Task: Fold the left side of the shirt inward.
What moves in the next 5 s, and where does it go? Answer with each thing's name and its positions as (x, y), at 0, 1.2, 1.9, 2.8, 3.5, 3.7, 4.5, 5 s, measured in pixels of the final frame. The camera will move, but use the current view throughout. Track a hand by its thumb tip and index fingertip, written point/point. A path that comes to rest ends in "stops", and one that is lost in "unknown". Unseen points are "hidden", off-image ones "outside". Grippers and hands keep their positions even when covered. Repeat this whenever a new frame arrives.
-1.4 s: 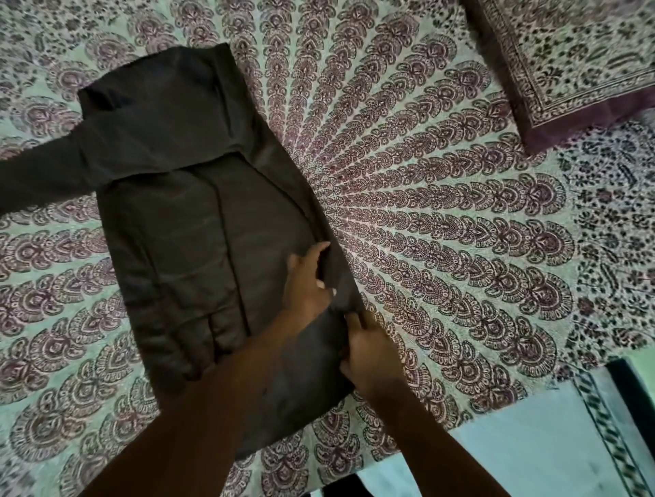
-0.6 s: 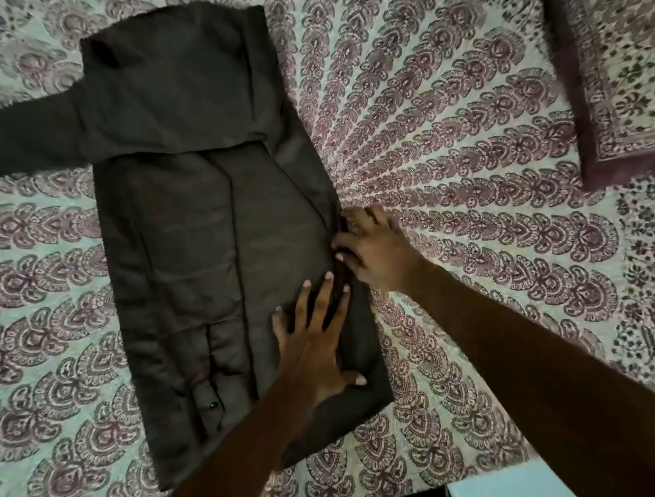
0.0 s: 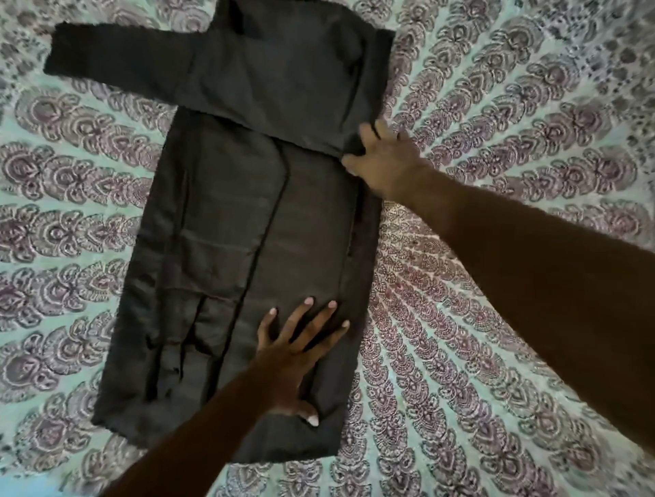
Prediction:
dark brown button-up shirt: (261, 225) (262, 212) (264, 202) (261, 201) (261, 201) (261, 201) (261, 201) (262, 180)
left hand: (314, 436)/(340, 325) (358, 254)/(351, 202) (357, 253)/(352, 201) (356, 254)/(351, 201) (356, 255)/(351, 201) (355, 255)/(351, 201) (235, 166)/(230, 133) (122, 93)/(112, 67)
right hand: (363, 174)/(350, 161) (365, 148)/(352, 137) (379, 77)/(387, 54) (360, 87)/(375, 57) (357, 84)/(374, 48) (341, 147)/(348, 109) (254, 120)/(256, 87) (240, 98)/(257, 99)

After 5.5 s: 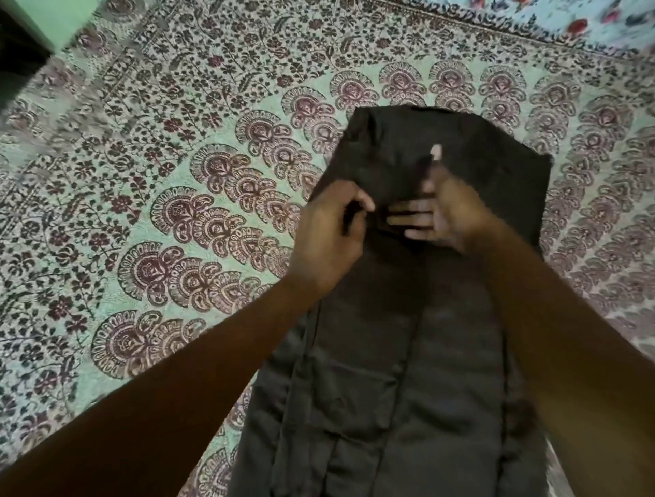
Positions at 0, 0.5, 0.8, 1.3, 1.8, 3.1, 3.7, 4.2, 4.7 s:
dark brown button-up shirt: (420, 307) (406, 344) (403, 352) (398, 356) (395, 338) (400, 321) (393, 312) (385, 310) (391, 312)
left hand: (353, 213)/(364, 206) (423, 428)/(436, 428) outside outside outside (443, 259)/(438, 253) (431, 265)/(425, 263) (429, 263)/(426, 256) (435, 270)/(435, 258)
right hand: (431, 148)/(394, 190) (493, 411)/(483, 386) (485, 486)/(477, 462) outside outside (545, 184)/(560, 191) (546, 143)/(560, 141) (515, 165)/(541, 150) (491, 295)/(497, 268)

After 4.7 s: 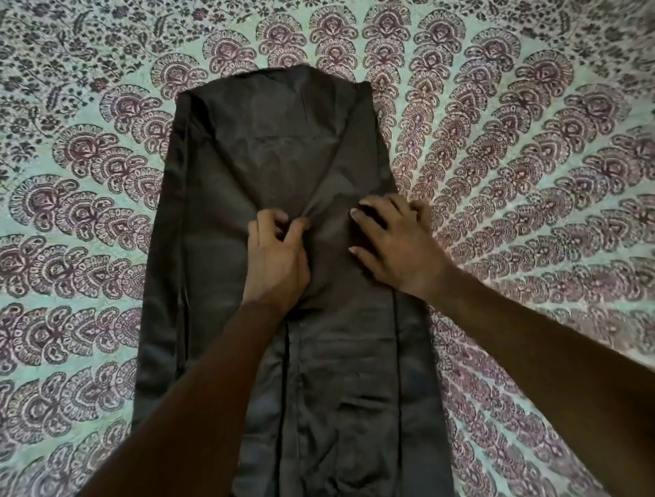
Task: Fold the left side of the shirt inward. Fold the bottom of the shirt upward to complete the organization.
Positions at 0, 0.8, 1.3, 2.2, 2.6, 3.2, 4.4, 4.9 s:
dark brown button-up shirt: (292, 287) (292, 287) (292, 287) (292, 287) (298, 294) (294, 319) (288, 237) (286, 242)
left hand: (295, 240)/(299, 226) (291, 446)/(268, 413) (278, 461)/(266, 476) outside/(181, 492) outside outside (170, 281)/(169, 280) (180, 260)/(176, 270)
right hand: (359, 246)/(363, 217) (358, 468)/(370, 423) outside/(398, 472) outside/(407, 470) outside outside (373, 247)/(382, 242) (361, 232)/(363, 236)

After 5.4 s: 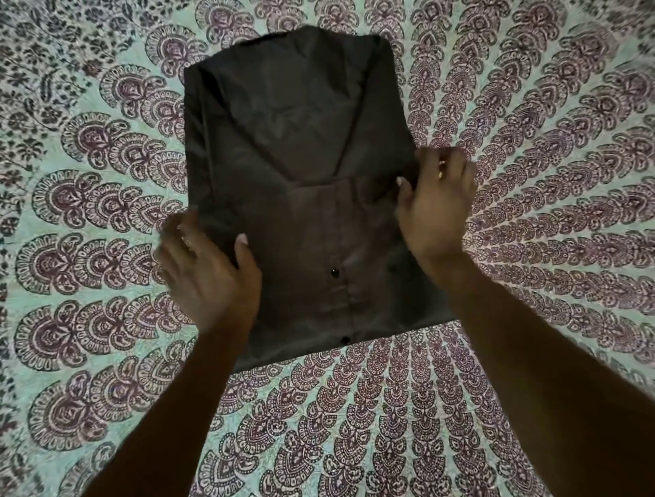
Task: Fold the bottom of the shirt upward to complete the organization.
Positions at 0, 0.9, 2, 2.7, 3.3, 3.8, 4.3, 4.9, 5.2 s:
dark brown button-up shirt: (317, 205) (317, 205) (299, 127) (289, 106) (289, 106) (295, 81) (237, 70) (183, 348) outside
left hand: (243, 237)/(195, 215) (306, 275)/(266, 226) (169, 156)/(152, 135) (240, 106)/(214, 63) (257, 125)/(229, 82) (241, 135)/(229, 129) (213, 174)/(226, 171) (75, 325)/(121, 303) outside
right hand: (400, 184)/(419, 163) (339, 277)/(351, 213) (448, 98)/(439, 90) (319, 70)/(334, 32) (350, 93)/(375, 51) (175, 28)/(216, 75) (221, 83)/(219, 55) (119, 356)/(128, 279) outside/(111, 447)

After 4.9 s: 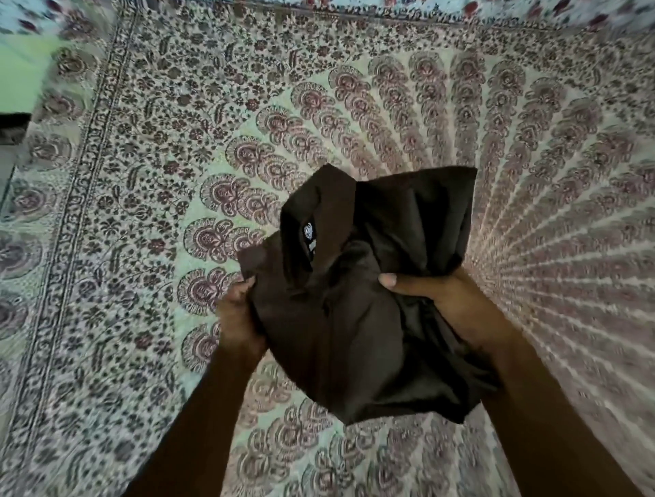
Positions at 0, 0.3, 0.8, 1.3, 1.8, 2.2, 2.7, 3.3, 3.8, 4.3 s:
dark brown button-up shirt: (363, 297) (293, 406) outside (29, 450) (56, 441) (43, 444) (32, 442) (45, 435) stops
left hand: (262, 279)/(284, 270) (177, 355)/(189, 346) (6, 467)/outside outside outside outside outside (8, 448)/outside outside outside
right hand: (382, 283)/(377, 247) (345, 384)/(346, 337) (202, 471)/(216, 432) (115, 422)/(122, 416) (142, 495)/(159, 487) (111, 391)/(161, 370) (140, 378)/(165, 368) (92, 447)/(149, 405) (79, 442)/(122, 390) (103, 476)/(144, 427)

